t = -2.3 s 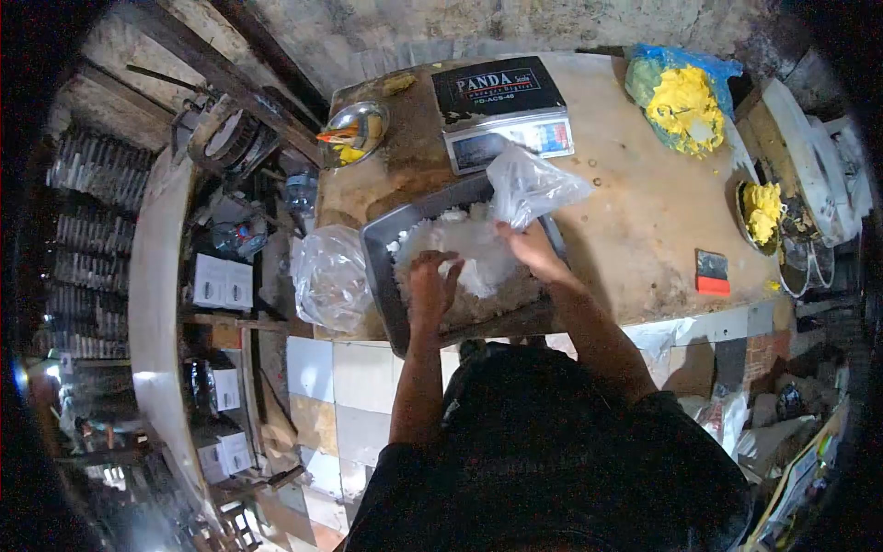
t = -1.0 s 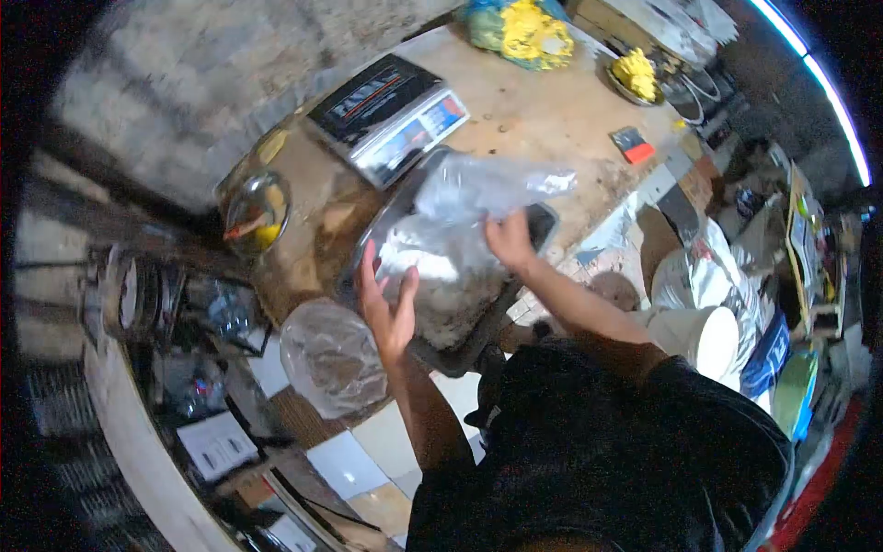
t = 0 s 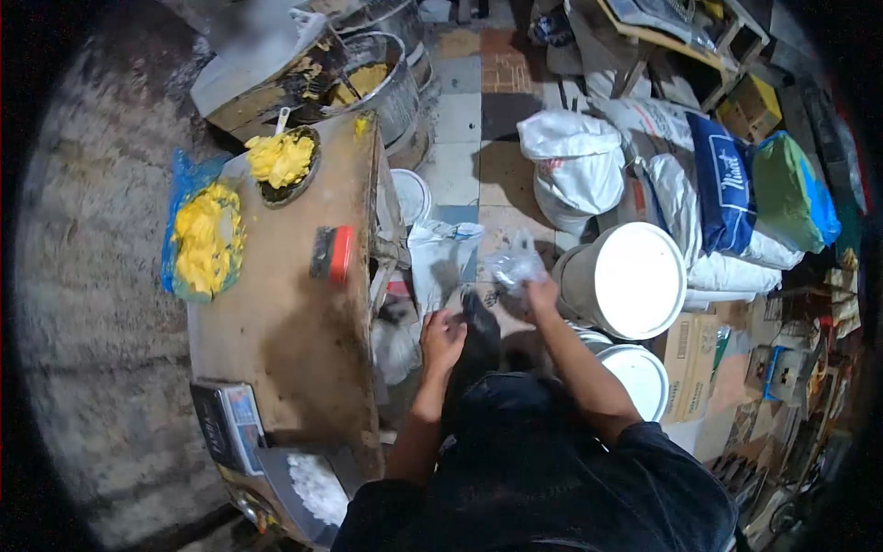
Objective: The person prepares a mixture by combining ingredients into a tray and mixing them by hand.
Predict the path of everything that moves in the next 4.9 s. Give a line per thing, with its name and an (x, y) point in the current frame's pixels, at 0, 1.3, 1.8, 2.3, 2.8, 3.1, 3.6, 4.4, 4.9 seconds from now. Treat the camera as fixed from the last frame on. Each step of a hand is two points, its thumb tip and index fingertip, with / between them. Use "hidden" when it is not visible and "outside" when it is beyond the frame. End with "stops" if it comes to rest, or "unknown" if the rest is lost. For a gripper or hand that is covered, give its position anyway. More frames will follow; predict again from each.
clear plastic bag: (513, 266) (458, 233) hidden hidden hidden hidden hidden hidden hidden
metal scoop: hidden (571, 163) (571, 163) (573, 177) (574, 188) (577, 190) (581, 159) (576, 125) (351, 219)
left hand: (464, 325)/(451, 311) (456, 247)/(449, 241) (530, 155)/(519, 160) (553, 164)/(538, 151) (560, 162)/(543, 151) (560, 152)/(542, 145) (472, 241)/(456, 233) (431, 332)/(421, 336) (457, 425)/(459, 428)
right hand: (523, 281)/(524, 275) (448, 245)/(451, 241) (571, 131)/(573, 133) (576, 177)/(569, 179) (565, 187)/(567, 193) (572, 198)/(572, 200) (585, 176)/(581, 185) (608, 146)/(609, 164) (387, 190)/(414, 198)

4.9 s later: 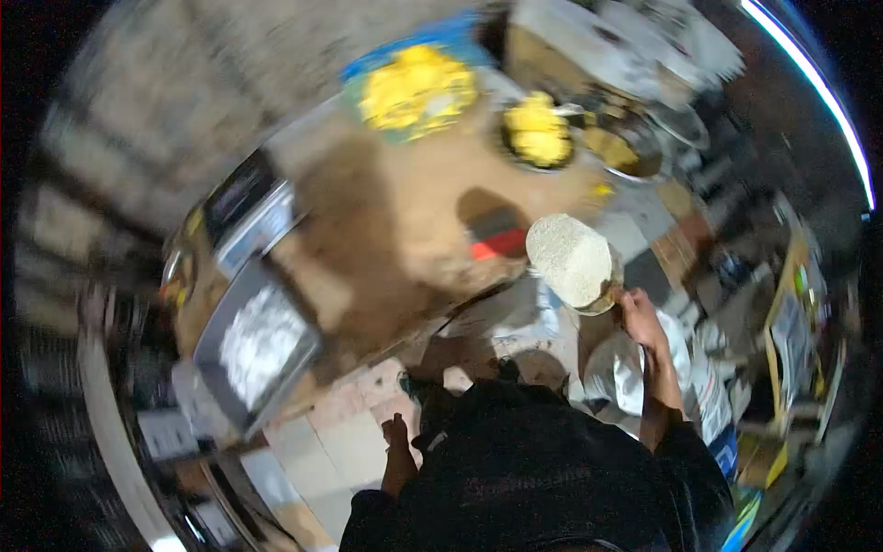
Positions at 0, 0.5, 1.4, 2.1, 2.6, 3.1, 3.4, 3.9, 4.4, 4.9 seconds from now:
metal scoop: (574, 264) (254, 322) (244, 317) (221, 308) (218, 344) (525, 254) (648, 346) (680, 359) (642, 355) (656, 355)
left hand: (400, 416)/(397, 419) (351, 461)/(355, 467) (349, 456)/(355, 459) (348, 478)/(352, 485) (348, 456)/(352, 453) (357, 420)/(359, 415) (388, 383)/(391, 382) (419, 374)/(417, 372) (438, 375)/(432, 374) (426, 397)/(421, 393)
right hand: (621, 291)/(615, 306) (271, 310)/(297, 314) (251, 310)/(275, 302) (234, 308)/(249, 296) (241, 337)/(239, 321) (529, 298)/(516, 312) (638, 368)/(626, 374) (677, 361)/(671, 365) (640, 359)/(627, 363) (651, 374)/(640, 381)

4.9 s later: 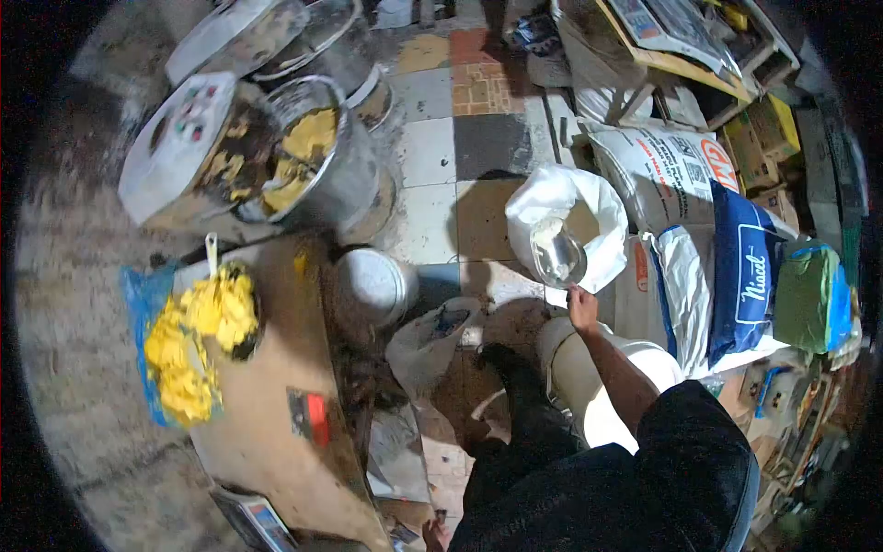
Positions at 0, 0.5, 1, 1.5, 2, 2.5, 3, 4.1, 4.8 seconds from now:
metal scoop: (557, 255) (355, 484) outside (324, 505) (572, 301) hidden hidden hidden hidden
gray rectangular plastic tray: (331, 545) (331, 545) (331, 545) (331, 545) (331, 545) (331, 545) outside stops
left hand: (439, 511)/(437, 506) (469, 534)/(467, 531) (502, 547)/(504, 541) (470, 538)/(472, 533) (425, 543)/(429, 539) outside outside stops
right hand: (574, 284)/(572, 299) (403, 505)/(417, 492) outside (367, 524)/(381, 513) (589, 295)/(583, 297) (359, 474)/(357, 472) outside outside outside

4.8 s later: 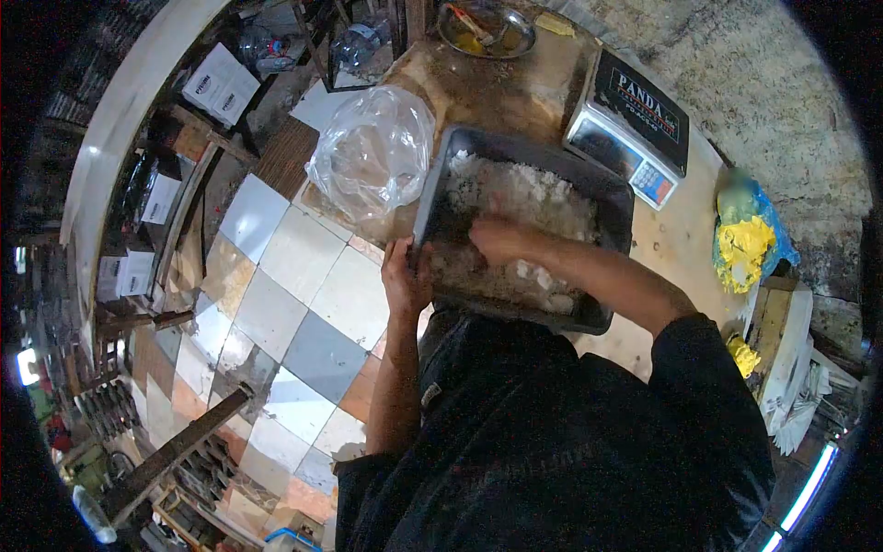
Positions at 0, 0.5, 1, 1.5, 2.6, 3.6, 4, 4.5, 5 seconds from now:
right hand: (477, 262)/(468, 242) (476, 244)/(476, 236) (502, 275)/(495, 252) (515, 278)/(503, 254) (518, 267)/(511, 221) (491, 216)/(485, 181) (474, 201)/(468, 177) (506, 246)/(498, 210) (543, 228)/(553, 178)

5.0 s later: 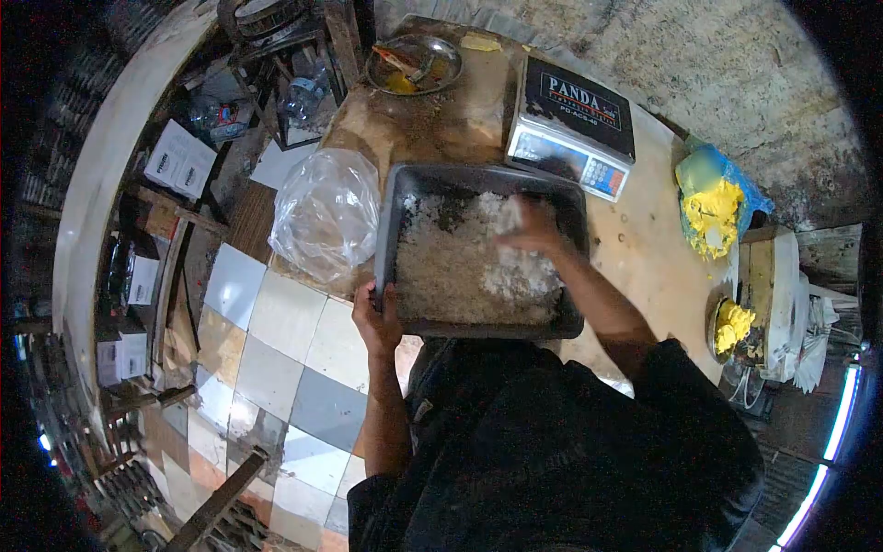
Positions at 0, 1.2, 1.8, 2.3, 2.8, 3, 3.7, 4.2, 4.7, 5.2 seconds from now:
right hand: (499, 251)/(500, 201) (491, 258)/(495, 213) (532, 298)/(505, 267) (539, 284)/(513, 251) (507, 300)/(485, 270) (522, 325)/(489, 302) (496, 323)/(485, 307) (536, 322)/(521, 312) (545, 316)/(524, 299) (526, 301)/(504, 284)

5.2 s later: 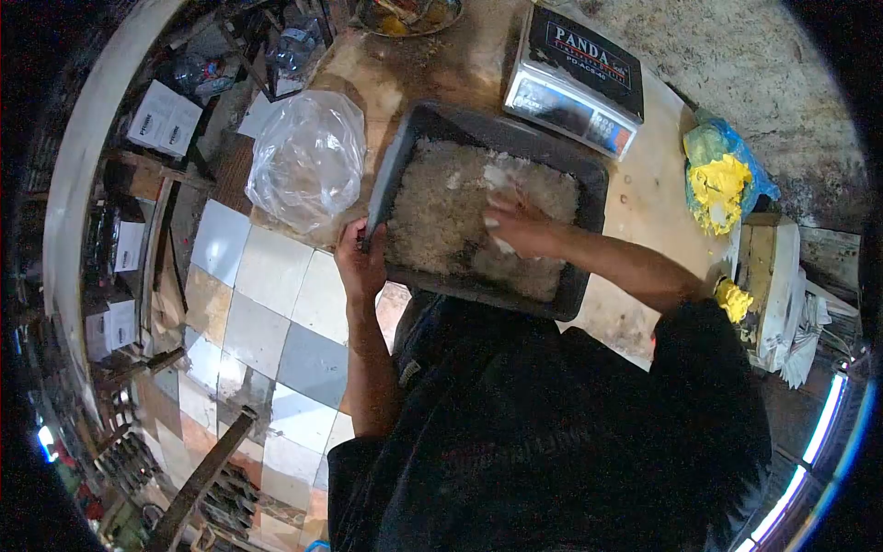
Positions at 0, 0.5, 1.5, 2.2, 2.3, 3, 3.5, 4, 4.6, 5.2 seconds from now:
right hand: (520, 257)/(497, 237) (487, 224)/(471, 200) (438, 255)/(414, 210) (423, 264)/(414, 247) (450, 278)/(441, 264) (440, 198)/(444, 177) (434, 255)/(406, 231) (510, 241)/(473, 186) (429, 186)/(434, 152) (492, 206)/(500, 168)

